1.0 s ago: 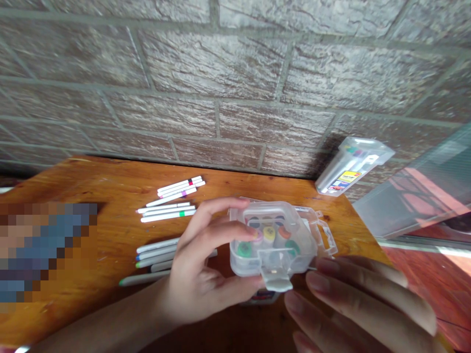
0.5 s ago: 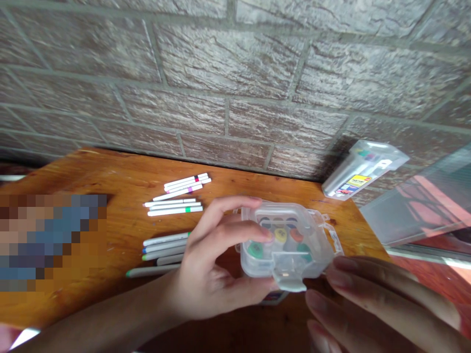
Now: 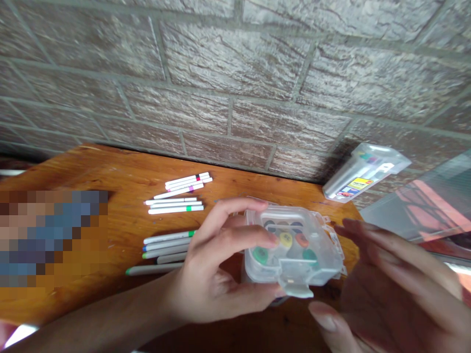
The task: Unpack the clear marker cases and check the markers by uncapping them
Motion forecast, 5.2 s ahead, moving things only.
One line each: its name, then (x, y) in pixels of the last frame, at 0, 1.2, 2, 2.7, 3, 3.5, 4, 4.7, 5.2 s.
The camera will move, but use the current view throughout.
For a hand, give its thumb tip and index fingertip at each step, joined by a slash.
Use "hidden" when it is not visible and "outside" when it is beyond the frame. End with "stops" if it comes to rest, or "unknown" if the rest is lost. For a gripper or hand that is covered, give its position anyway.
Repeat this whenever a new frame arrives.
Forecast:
clear plastic marker case with yellow label: (287, 255) (292, 268) (278, 247) (272, 245) (266, 239) (262, 240) stops
left hand: (281, 283)/(278, 245) (286, 277)/(286, 243) (283, 212)/(286, 198) (277, 204)/(278, 197) (276, 203)/(274, 195) (268, 197)/(268, 194) (266, 201)/(269, 195) (270, 207)/(268, 195) (269, 207)/(269, 195)
right hand: (319, 290)/(382, 259) (304, 278)/(310, 231) (288, 206)/(289, 198) (283, 199)/(281, 192) (268, 197)/(273, 192) (273, 201)/(270, 190) (270, 204)/(272, 192) (271, 215)/(273, 194) (272, 210)/(274, 194)

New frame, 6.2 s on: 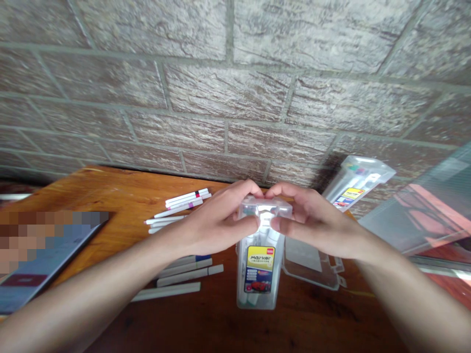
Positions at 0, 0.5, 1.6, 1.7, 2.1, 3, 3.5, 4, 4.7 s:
left hand: (263, 219)/(263, 209) (264, 208)/(263, 210) (270, 215)/(266, 211) (271, 214)/(265, 211) (267, 212)/(263, 210) (262, 221)/(265, 214) (265, 219)/(265, 211) (266, 225)/(263, 211) (270, 228)/(266, 212)
right hand: (267, 225)/(268, 210) (263, 214)/(265, 211) (262, 224)/(266, 212) (262, 221)/(265, 212) (261, 214)/(262, 210) (254, 223)/(265, 212) (264, 227)/(268, 213) (261, 229)/(267, 212) (267, 234)/(270, 215)

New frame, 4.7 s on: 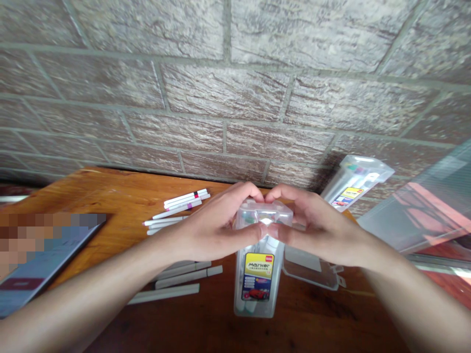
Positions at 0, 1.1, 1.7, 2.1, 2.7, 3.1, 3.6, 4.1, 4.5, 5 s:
clear plastic marker case with yellow label: (259, 261) (258, 263) (260, 264) (261, 264) (261, 264) (262, 264) (262, 261) (261, 223) (269, 220) (267, 224)
left hand: (268, 229)/(264, 213) (257, 229)/(264, 215) (259, 231)/(264, 217) (259, 232)/(265, 214) (258, 234)/(265, 214) (260, 236)/(267, 214) (262, 230)/(265, 210) (251, 176)/(245, 161) (265, 248)/(266, 214) (266, 256)/(266, 215)
right hand: (265, 235)/(268, 216) (256, 236)/(267, 217) (258, 231)/(267, 216) (258, 233)/(266, 210) (257, 239)/(263, 204) (260, 234)/(262, 211) (275, 239)/(262, 194) (263, 260)/(254, 220) (273, 247)/(264, 218) (276, 250)/(271, 216)

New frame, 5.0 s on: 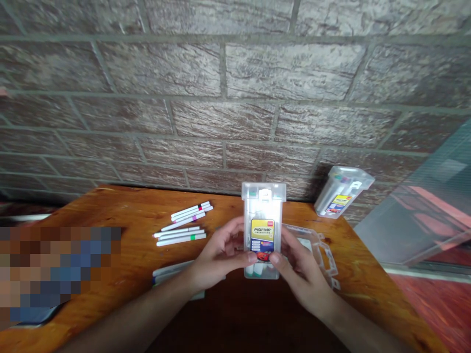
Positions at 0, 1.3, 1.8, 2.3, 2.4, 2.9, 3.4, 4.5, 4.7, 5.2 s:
clear plastic marker case with yellow label: (263, 230) (262, 224) (262, 224) (262, 225) (261, 225) (266, 227) (272, 234) (262, 231) (264, 230) (265, 229)
left hand: (262, 258)/(261, 223) (252, 241)/(258, 215) (251, 238)/(258, 217) (252, 242)/(258, 216) (252, 244)/(258, 216) (251, 240)/(257, 217) (260, 258)/(264, 227) (256, 253)/(253, 212) (253, 248)/(253, 211) (250, 240)/(252, 210)
right hand: (272, 254)/(267, 223) (280, 258)/(276, 222) (278, 261)/(277, 221) (277, 261)/(277, 221) (277, 261)/(277, 221) (265, 267)/(266, 227) (258, 281)/(265, 236) (269, 266)/(270, 223) (271, 265)/(271, 224) (274, 264)/(272, 224)

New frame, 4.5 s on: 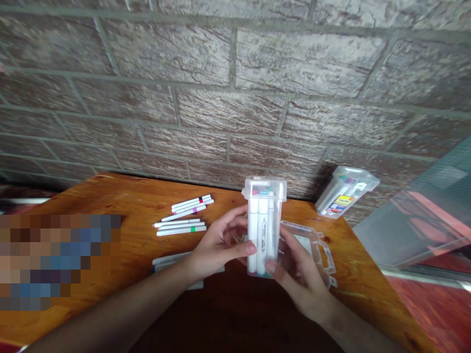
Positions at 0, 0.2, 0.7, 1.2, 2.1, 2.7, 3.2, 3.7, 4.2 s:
left hand: (258, 248)/(255, 208) (255, 243)/(256, 207) (252, 235)/(255, 206) (255, 238)/(258, 207) (260, 249)/(250, 198) (258, 249)/(260, 214) (259, 248)/(264, 223) stops
right hand: (269, 262)/(273, 220) (272, 260)/(273, 220) (275, 260)/(274, 221) (278, 257)/(270, 222) (269, 264)/(273, 221) (272, 257)/(271, 222) (279, 258)/(276, 220) stops

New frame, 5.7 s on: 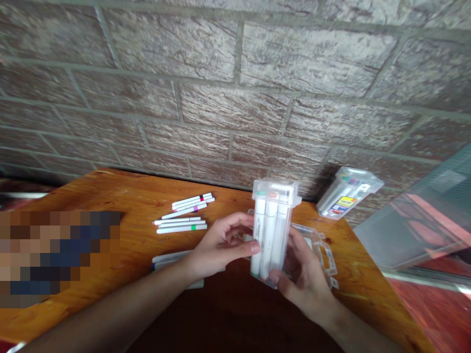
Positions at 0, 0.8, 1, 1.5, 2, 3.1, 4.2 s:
clear plastic marker case with yellow label: (272, 231) (268, 228) (269, 228) (273, 231) (268, 237) (256, 207) hidden
left hand: (263, 249)/(263, 229) (263, 254)/(260, 224) (263, 255)/(260, 224) (261, 248)/(260, 226) (262, 255)/(264, 223) (260, 238)/(247, 206) unknown
right hand: (269, 267)/(276, 225) (273, 260)/(276, 219) (276, 260)/(278, 221) (281, 259)/(274, 227) (285, 258)/(270, 234) (291, 245)/(281, 238) (23, 291)/(65, 307)

